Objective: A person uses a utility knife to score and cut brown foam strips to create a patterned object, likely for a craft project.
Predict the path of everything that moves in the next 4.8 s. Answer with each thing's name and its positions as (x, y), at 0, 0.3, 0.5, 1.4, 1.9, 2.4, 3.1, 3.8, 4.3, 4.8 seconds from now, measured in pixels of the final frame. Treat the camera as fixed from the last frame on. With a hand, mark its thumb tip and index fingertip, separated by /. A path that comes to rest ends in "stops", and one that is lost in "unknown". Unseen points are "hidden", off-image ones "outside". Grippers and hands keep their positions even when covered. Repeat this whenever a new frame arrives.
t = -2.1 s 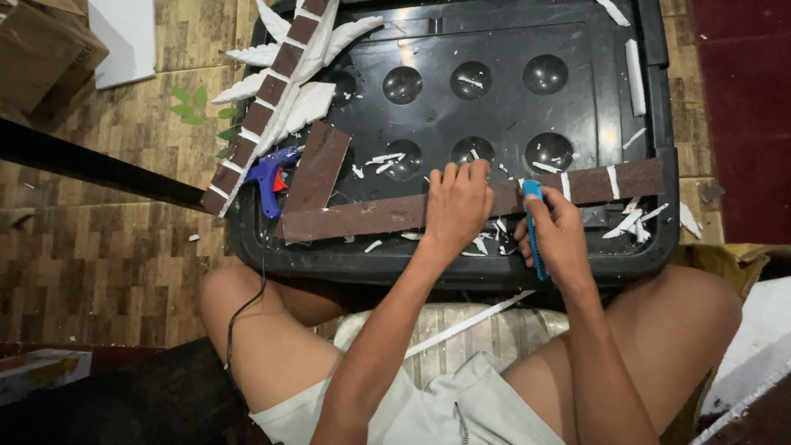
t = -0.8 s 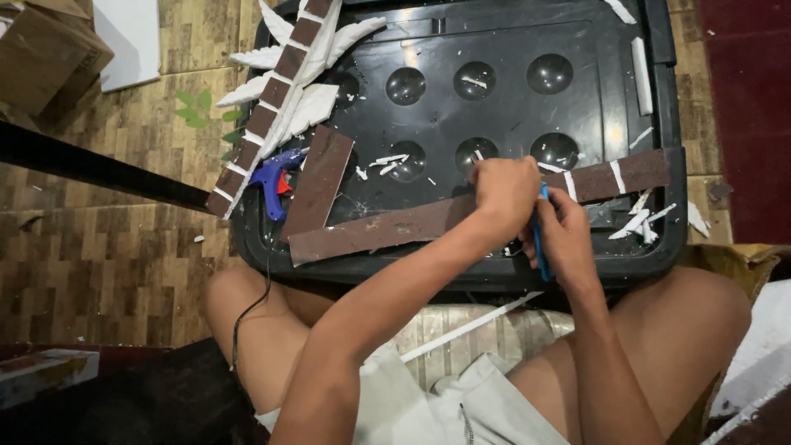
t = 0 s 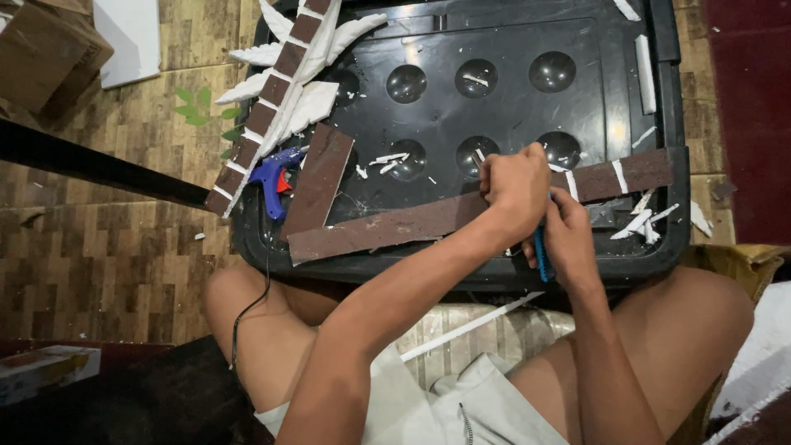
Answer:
blue utility knife: (540, 237) (539, 230) (540, 227) (541, 221) (539, 220) (536, 218) (533, 219) stops
left hand: (517, 182)/(515, 168) (516, 170)/(518, 161) (520, 169)/(521, 163) (490, 187)/(495, 167) (490, 169)/(494, 167) (489, 175)/(491, 179) (492, 173)/(491, 173) (492, 177)/(491, 180) (488, 181)/(488, 184) (485, 181)/(485, 183)
right hand: (547, 196)/(529, 196) (546, 195)/(530, 192) (546, 193)/(532, 191) (544, 190)/(531, 188) (541, 189)/(527, 187) (539, 189)/(524, 187) (534, 189)/(521, 188) stops

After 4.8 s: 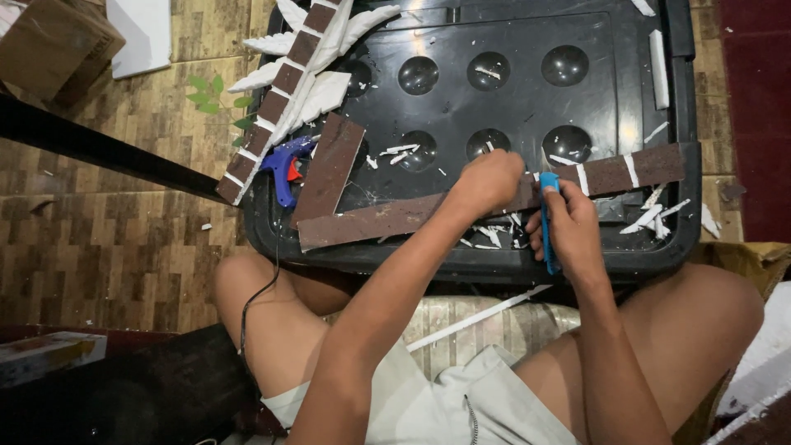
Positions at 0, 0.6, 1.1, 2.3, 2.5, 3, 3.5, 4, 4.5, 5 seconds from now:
blue utility knife: (548, 220) (544, 220) (541, 240) (531, 241) (529, 233) (529, 235) (530, 240) (531, 236) (539, 228) (541, 243)
left hand: (505, 178)/(505, 180) (500, 202)/(498, 179) (509, 206)/(492, 179) (499, 224)/(488, 185) (498, 223)/(489, 185) (499, 222)/(487, 184) (501, 222)/(488, 185) (498, 220)/(488, 184) (503, 223)/(490, 195) (506, 224)/(488, 194)
right hand: (550, 189)/(537, 188) (545, 191)/(534, 188) (536, 216)/(526, 223) (522, 218)/(518, 233) (518, 215)/(516, 233) (516, 218)/(517, 250) (524, 213)/(516, 231) (525, 205)/(516, 224) (539, 199)/(525, 211) (532, 221)/(526, 231)

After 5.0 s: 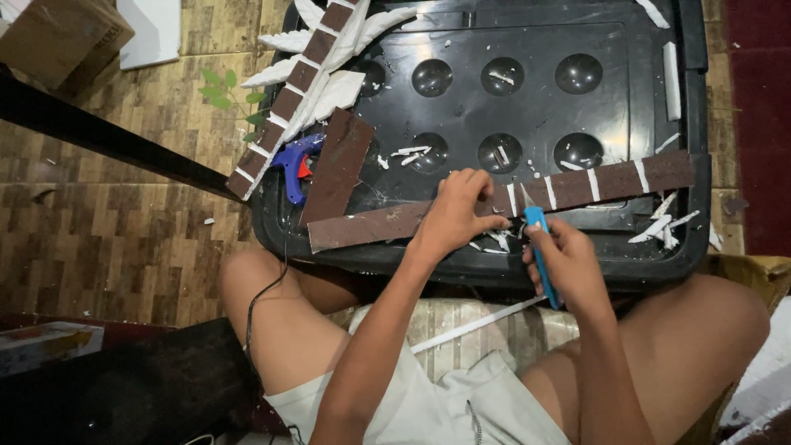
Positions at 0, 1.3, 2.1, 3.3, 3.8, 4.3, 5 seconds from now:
blue utility knife: (540, 250) (525, 237) (526, 243) (529, 274) (551, 244) (545, 240) (547, 237)
long brown foam strip with white grooves: (501, 203) (496, 201) (496, 202) (496, 204) (495, 204) (490, 207) (490, 215)
left hand: (506, 229)/(490, 199) (503, 226)/(489, 191) (501, 226)/(489, 191) (500, 229)/(488, 194) (504, 230)/(488, 194) (501, 209)/(493, 191) (511, 262)/(513, 244)
right hand: (532, 227)/(526, 237) (521, 229)/(525, 257) (519, 237)/(526, 262) (518, 254)/(514, 274) (544, 217)/(540, 225) (544, 213)/(545, 203) (547, 215)/(546, 205)

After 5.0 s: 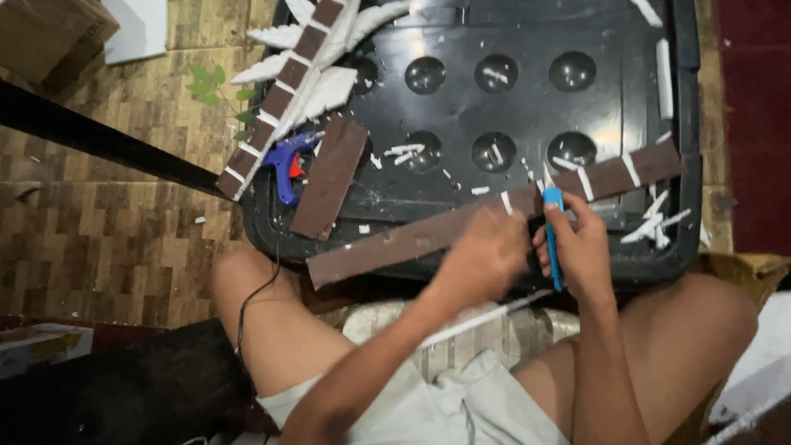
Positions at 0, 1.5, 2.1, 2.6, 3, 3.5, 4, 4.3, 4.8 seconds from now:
blue utility knife: (554, 232) (634, 236) (611, 232) (532, 246) (532, 246) (535, 247) (536, 231) stops
long brown foam strip with white grooves: (497, 213) (464, 187) (501, 194) (539, 201) stops
left hand: (520, 259)/(522, 241) (451, 238)/(423, 211) (457, 237)/(436, 202) (478, 224)/(468, 186) (481, 224)/(472, 186) stops
right hand: (554, 210)/(551, 201) (654, 218)/(649, 210) (623, 210)/(629, 196) (531, 225)/(522, 221) (529, 225)/(523, 229) (530, 227)/(522, 248) (527, 220)/(527, 248) (529, 224)/(531, 254) (533, 229)/(535, 259)

